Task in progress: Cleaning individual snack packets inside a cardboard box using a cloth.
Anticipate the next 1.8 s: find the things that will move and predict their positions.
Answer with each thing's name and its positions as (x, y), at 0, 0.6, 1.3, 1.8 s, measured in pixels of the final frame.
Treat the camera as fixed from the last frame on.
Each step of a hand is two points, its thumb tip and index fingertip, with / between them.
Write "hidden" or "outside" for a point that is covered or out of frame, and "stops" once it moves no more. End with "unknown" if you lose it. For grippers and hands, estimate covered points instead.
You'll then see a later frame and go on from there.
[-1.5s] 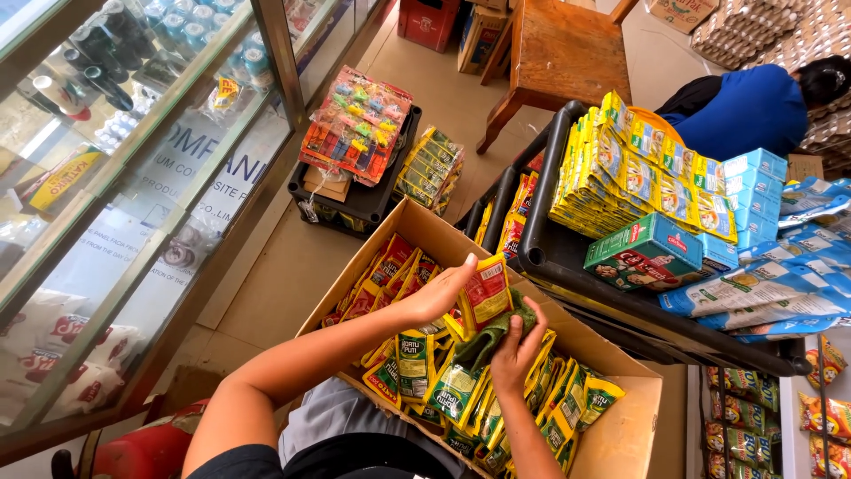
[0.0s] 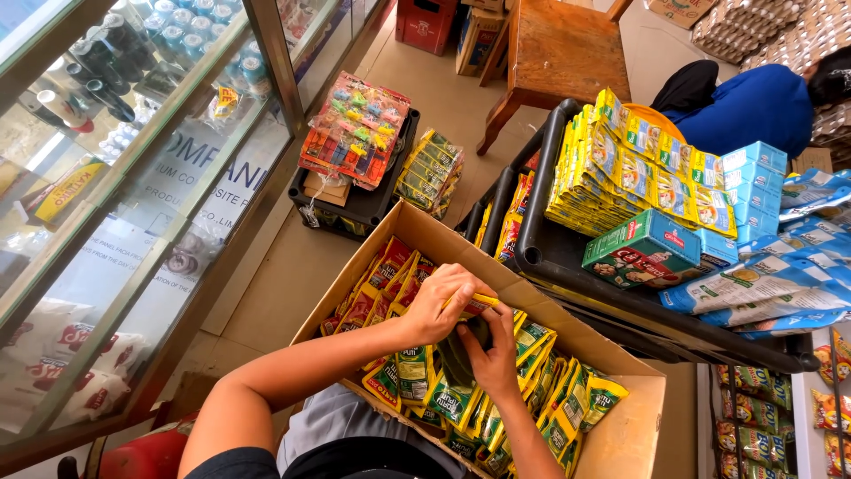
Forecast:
red and yellow snack packet: (479, 305) (475, 302) (461, 309) (532, 299)
dark green cloth: (459, 351) (460, 352) (483, 373) (520, 347)
left hand: (475, 287)/(488, 298) (469, 286)/(490, 292) (462, 250)/(461, 282) (492, 306)/(483, 314)
right hand: (461, 328)/(471, 309) (465, 315)/(474, 303) (476, 349)/(474, 347) (560, 313)/(558, 309)

